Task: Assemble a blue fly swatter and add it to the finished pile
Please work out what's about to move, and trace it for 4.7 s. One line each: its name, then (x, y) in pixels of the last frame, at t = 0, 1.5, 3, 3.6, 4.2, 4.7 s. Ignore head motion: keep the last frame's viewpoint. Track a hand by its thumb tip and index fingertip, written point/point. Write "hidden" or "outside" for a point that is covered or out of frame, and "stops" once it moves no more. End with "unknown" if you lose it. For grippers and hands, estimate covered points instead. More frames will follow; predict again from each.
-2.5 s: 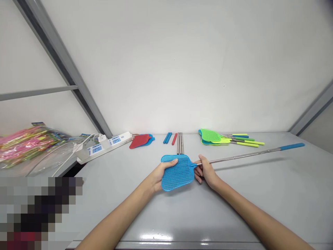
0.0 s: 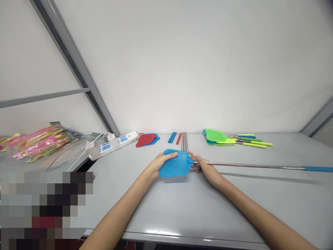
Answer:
blue fly swatter with telescopic metal handle: (237, 165) (240, 160) (242, 161) (243, 164) (222, 154) (218, 151)
left hand: (177, 154)/(180, 154) (178, 151)/(180, 151) (178, 151)/(178, 151) (176, 151)/(175, 150) (163, 143)/(160, 141) (159, 143)/(155, 141)
right hand: (197, 155)/(188, 152) (201, 151)/(191, 156) (199, 152)/(193, 163) (196, 155)/(189, 159) (207, 149)/(201, 151) (216, 145)/(210, 148)

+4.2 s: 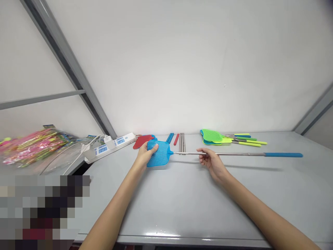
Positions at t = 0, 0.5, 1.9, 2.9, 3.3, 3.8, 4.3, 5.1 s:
blue fly swatter with telescopic metal handle: (219, 153) (214, 150) (208, 157) (208, 165) (209, 163) (205, 164) (204, 166) (201, 162)
left hand: (160, 144)/(157, 142) (157, 144)/(152, 142) (182, 164)/(180, 168) (188, 172)/(182, 182) (186, 171)/(178, 179) (185, 170)/(176, 177) (185, 171)/(178, 181) (184, 167)/(179, 174)
right hand: (203, 149)/(198, 151) (213, 145)/(207, 148) (228, 149)/(231, 148) (234, 151)/(235, 153) (236, 150)/(235, 153) (234, 151)/(233, 156) (233, 153)/(230, 158) (233, 151)/(229, 154)

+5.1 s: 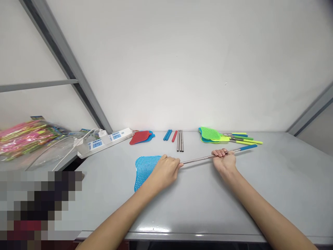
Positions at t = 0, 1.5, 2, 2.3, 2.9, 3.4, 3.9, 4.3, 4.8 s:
blue fly swatter with telescopic metal handle: (199, 160) (196, 161) (195, 165) (196, 165) (198, 166) (196, 168) (195, 170) (194, 172) (193, 169)
left hand: (182, 165)/(177, 171) (180, 162)/(176, 167) (179, 165)/(176, 173) (179, 165)/(176, 174) (179, 167)/(173, 177) (181, 168)/(174, 178) (182, 169)/(176, 181) (182, 170)/(180, 182) (182, 168)/(181, 177)
right hand: (231, 150)/(227, 152) (214, 152)/(218, 160) (215, 153)/(219, 163) (216, 152)/(219, 163) (216, 151)/(219, 164) (214, 152)/(216, 165) (212, 154)/(214, 167) (210, 156)/(213, 169) (207, 154)/(211, 164)

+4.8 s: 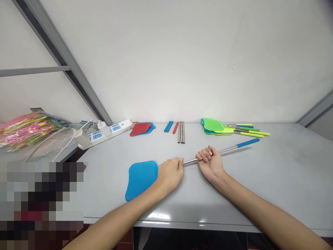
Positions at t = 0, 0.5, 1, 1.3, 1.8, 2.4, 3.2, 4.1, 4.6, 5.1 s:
blue fly swatter with telescopic metal handle: (194, 160) (193, 159) (193, 158) (195, 151) (195, 148) (192, 150) (191, 152) (195, 153) stops
left hand: (183, 159)/(181, 169) (182, 157)/(180, 166) (186, 158)/(181, 168) (186, 155)/(179, 163) (183, 152)/(180, 154) (181, 151)/(179, 153) (181, 153)/(177, 157) (184, 156)/(180, 160) stops
right hand: (209, 146)/(212, 156) (206, 146)/(211, 153) (206, 146)/(211, 152) (207, 138)/(208, 143) (204, 140)/(197, 143) (201, 146)/(200, 154) (196, 146)/(201, 166) (196, 148)/(192, 164) stops

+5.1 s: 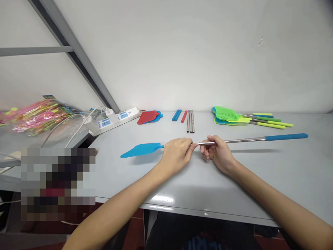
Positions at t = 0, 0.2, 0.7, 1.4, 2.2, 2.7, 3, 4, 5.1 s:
blue fly swatter with telescopic metal handle: (206, 143) (206, 143) (205, 144) (204, 144) (201, 143) (206, 139) (203, 141) (204, 139) (212, 123)
left hand: (196, 145)/(190, 150) (196, 145)/(190, 150) (196, 145)/(190, 151) (196, 145)/(190, 151) (195, 144)/(189, 149) (197, 141)/(192, 144) (195, 141)/(192, 146) (196, 139)/(198, 142) (201, 125)/(195, 133)

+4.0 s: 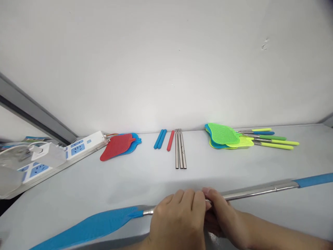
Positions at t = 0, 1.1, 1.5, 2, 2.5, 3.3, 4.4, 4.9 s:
blue fly swatter with telescopic metal handle: (208, 201) (215, 166) (216, 171) (215, 176) (209, 162) (202, 146) (206, 153) (206, 157)
left hand: (195, 202)/(199, 208) (199, 170)/(190, 181) (201, 172)/(189, 192) (204, 173)/(188, 196) (199, 164)/(187, 182) (182, 151)/(174, 163) (186, 156)/(176, 171) (190, 159)/(178, 176)

